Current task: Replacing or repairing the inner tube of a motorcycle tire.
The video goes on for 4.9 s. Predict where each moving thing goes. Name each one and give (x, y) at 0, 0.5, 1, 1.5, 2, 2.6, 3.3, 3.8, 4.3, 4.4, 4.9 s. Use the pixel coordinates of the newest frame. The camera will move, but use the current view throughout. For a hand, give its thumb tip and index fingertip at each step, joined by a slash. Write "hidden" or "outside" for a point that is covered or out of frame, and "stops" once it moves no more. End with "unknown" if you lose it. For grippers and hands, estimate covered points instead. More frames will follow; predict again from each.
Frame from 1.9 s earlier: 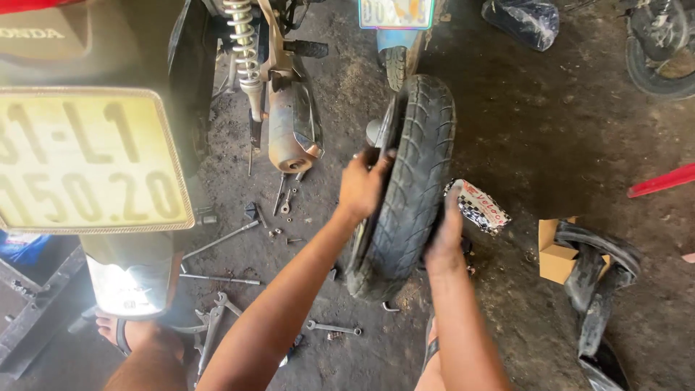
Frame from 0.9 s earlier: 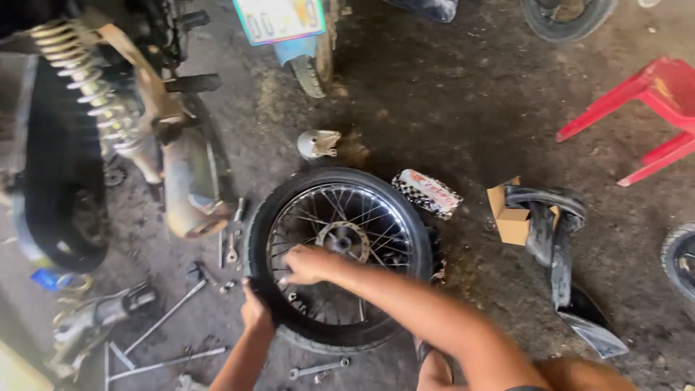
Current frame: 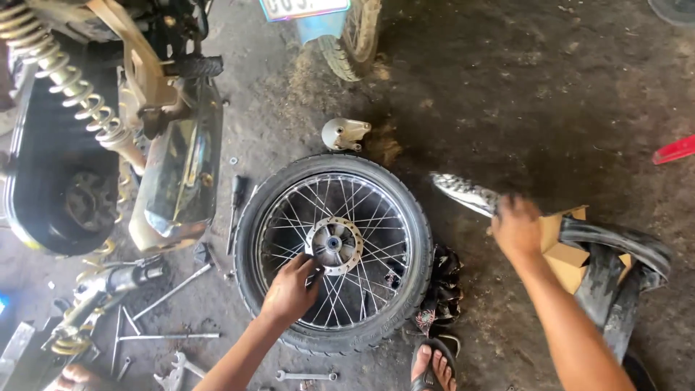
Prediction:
checkered foil package: (469, 195) (385, 333) (391, 309) (411, 311) (384, 326) (322, 275) (331, 272) (376, 298) (387, 286) (387, 287) (383, 273)
dark metal cutting tool: hidden hidden hidden hidden hidden (471, 339) (490, 350) (429, 320) (392, 284) (393, 285) (386, 283)
left hand: (320, 276)/(316, 267) (395, 318)/(380, 300) (368, 290)/(366, 289) (386, 295)/(382, 292) (363, 305)/(363, 293) (298, 266)/(299, 260) (315, 257)/(319, 249) (356, 269)/(354, 272) (376, 288)/(377, 278) (375, 286)/(376, 278) (376, 289)/(377, 285)
right hand: (496, 217)/(502, 204) (393, 288)/(392, 287) (395, 293)/(399, 290) (414, 292)/(419, 287) (405, 299)/(409, 290) (480, 332)/(485, 325) (513, 367)/(511, 352) (427, 329)/(421, 305) (392, 296)/(394, 274) (391, 296)/(394, 272) (391, 294)/(383, 275)

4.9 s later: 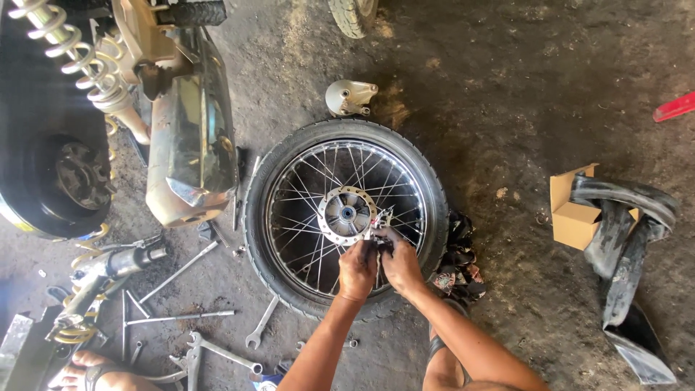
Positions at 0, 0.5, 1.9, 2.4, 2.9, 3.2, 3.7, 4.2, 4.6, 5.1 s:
checkered foil package: (378, 232) (382, 244) (372, 252) (332, 249) (269, 296) (218, 371) outside outside stops
new black inner tube: hidden hidden (338, 258) (382, 241) (413, 251) (419, 255) (415, 249) (372, 250) (325, 260) (295, 296)
dark metal cutting tool: (382, 241) (407, 238) (467, 256) stops
left hand: (372, 247)/(373, 243) (371, 255)/(367, 254) (310, 248)/(318, 240) (289, 239)/(292, 231) (221, 264)/(225, 262) (208, 278)/(219, 274) (214, 282)/(227, 273) (232, 267)/(206, 258) (333, 284)/(319, 235) (252, 276)/(269, 249)
right hand: (387, 252)/(378, 235) (410, 239)/(397, 230) (402, 287)/(420, 250) (409, 243)/(413, 235) (448, 248)/(446, 233) (448, 247)/(443, 236) (449, 230)/(440, 228) (400, 222)/(404, 197) (341, 228)/(353, 212) (355, 327)/(341, 297)

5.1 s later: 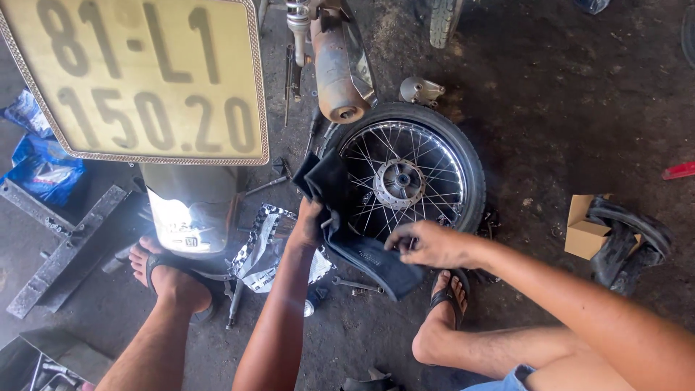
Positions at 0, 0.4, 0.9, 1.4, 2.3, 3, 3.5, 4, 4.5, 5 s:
new black inner tube: (347, 230) (393, 197) (397, 199) (439, 162) (497, 198) (440, 279) (425, 282) (374, 286) (385, 285) (385, 285)
left hand: (321, 200)/(333, 189) (401, 219)/(376, 175) (374, 201)/(347, 162) (281, 193)/(299, 193) (374, 244)/(347, 181) (408, 206)/(451, 238) (431, 284)/(440, 283) (351, 272)/(345, 278) (346, 245)/(341, 242) (380, 193)/(381, 189)
right hand: (402, 258)/(390, 237) (384, 235)/(389, 197) (425, 193)/(430, 194) (548, 100)/(559, 102) outside (437, 256)/(406, 221) (376, 200)/(369, 190) (363, 212)/(362, 213) (375, 210)/(372, 211) (383, 208)/(384, 191)

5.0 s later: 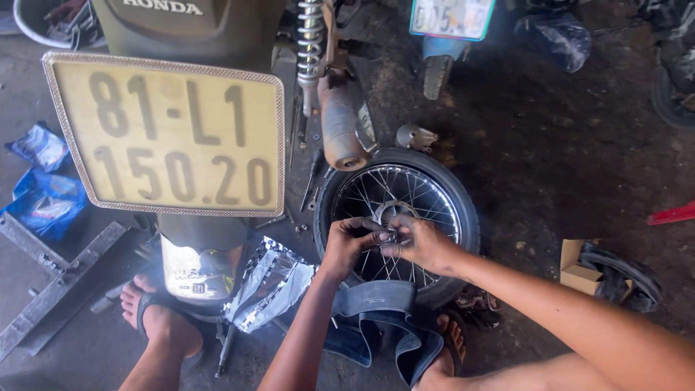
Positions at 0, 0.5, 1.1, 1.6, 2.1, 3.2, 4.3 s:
small metal valve nut: (391, 235) (393, 241) (403, 228) (378, 245) (381, 239) (383, 240) (381, 235)
left hand: (383, 235)/(384, 232) (390, 248)/(389, 242) (396, 266)/(396, 256) (359, 231)/(385, 219) (370, 232)/(382, 224) (366, 234)/(381, 220) (369, 236)/(374, 218)
right hand: (385, 250)/(387, 233) (396, 241)/(394, 246) (406, 220)/(400, 224) (380, 249)/(372, 234) (387, 242)/(388, 241) (385, 244)/(389, 239) (384, 237)/(385, 234)

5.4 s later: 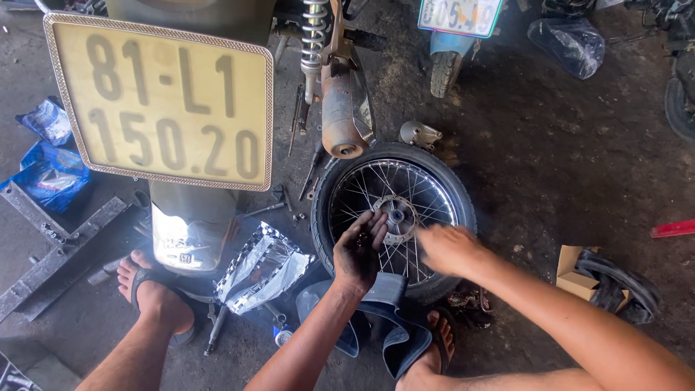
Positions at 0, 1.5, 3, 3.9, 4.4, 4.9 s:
new black inner tube: (377, 317) (384, 310) (393, 274) (378, 248) stops
small metal valve nut: hidden hidden (410, 222) (487, 273) (510, 288) (515, 289)
left hand: (360, 230)/(372, 212) (364, 287)/(371, 264) (383, 242)/(389, 231) (328, 212)/(344, 207) (336, 206)/(352, 204) (335, 210)/(349, 207)
right hand: (404, 242)/(408, 235) (403, 284)/(395, 261) (422, 221)/(405, 218) (511, 273)/(503, 272) (511, 286)/(509, 284) (517, 287)/(520, 290)

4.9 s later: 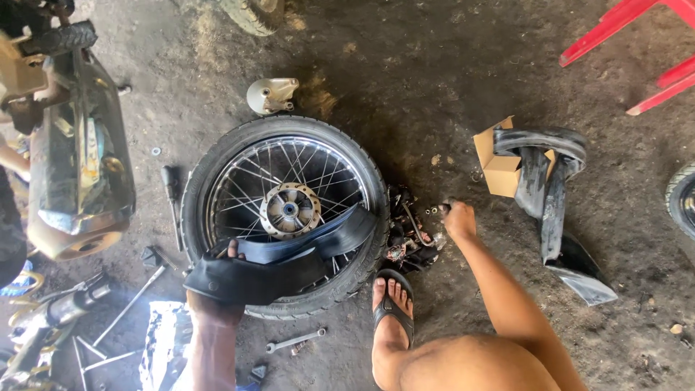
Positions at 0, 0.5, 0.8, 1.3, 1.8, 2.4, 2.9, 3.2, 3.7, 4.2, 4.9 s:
new black inner tube: (277, 264) (277, 257) (283, 264) (251, 319) (235, 359) (240, 360) (249, 362) (252, 360) (255, 347) (262, 343) (254, 350)
small metal valve nut: (442, 209) (413, 214) (384, 220) (284, 240) (229, 313) (247, 321) (259, 323) (258, 330) (265, 303) (277, 302) (250, 325)
left hand: (205, 258)/(221, 242) (181, 263)/(211, 238) (212, 258)/(225, 253) (201, 302)/(226, 286) (205, 339)/(225, 316) (218, 342)/(237, 320) (226, 346)/(246, 309) (230, 341)/(253, 307) (228, 322)/(252, 307) (227, 315)/(261, 306) (212, 324)/(245, 309)
right hand: (443, 207)/(446, 207) (436, 211)/(439, 208) (439, 200)/(439, 203) (276, 256)/(287, 238) (234, 316)/(243, 306) (253, 324)/(261, 314) (267, 329)/(265, 315) (270, 339)/(259, 317) (266, 290)/(279, 283) (277, 294)/(279, 286) (264, 328)/(265, 322)

